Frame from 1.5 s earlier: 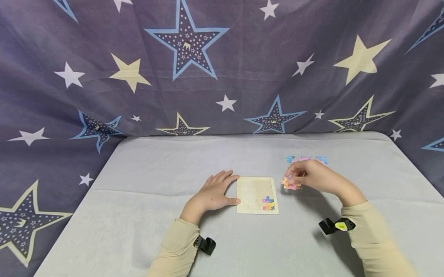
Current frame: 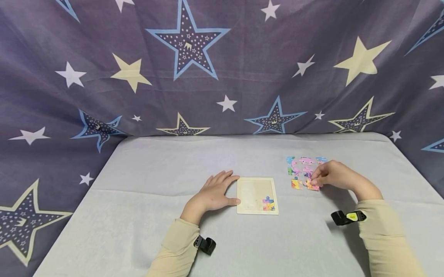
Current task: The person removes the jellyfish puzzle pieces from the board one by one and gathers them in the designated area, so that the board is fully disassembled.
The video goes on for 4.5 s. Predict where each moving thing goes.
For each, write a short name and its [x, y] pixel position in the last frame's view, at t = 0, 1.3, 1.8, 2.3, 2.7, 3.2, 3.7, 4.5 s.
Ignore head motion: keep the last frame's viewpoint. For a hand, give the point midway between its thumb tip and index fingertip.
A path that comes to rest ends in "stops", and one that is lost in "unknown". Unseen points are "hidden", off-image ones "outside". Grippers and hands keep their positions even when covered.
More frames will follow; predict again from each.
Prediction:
right hand: [306, 182] [291, 182] [278, 183] [266, 191] [262, 198] [262, 202] stops

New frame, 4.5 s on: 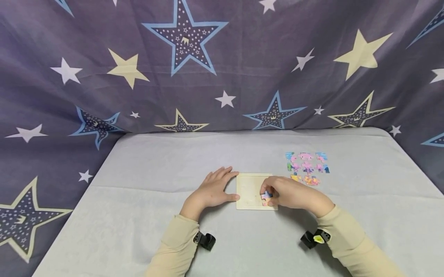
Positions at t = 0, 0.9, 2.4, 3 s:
blue, pink and yellow corner puzzle piece: [266, 199] [271, 193] [305, 172] [323, 176]
right hand: [261, 199] [263, 192] [301, 172] [314, 171]

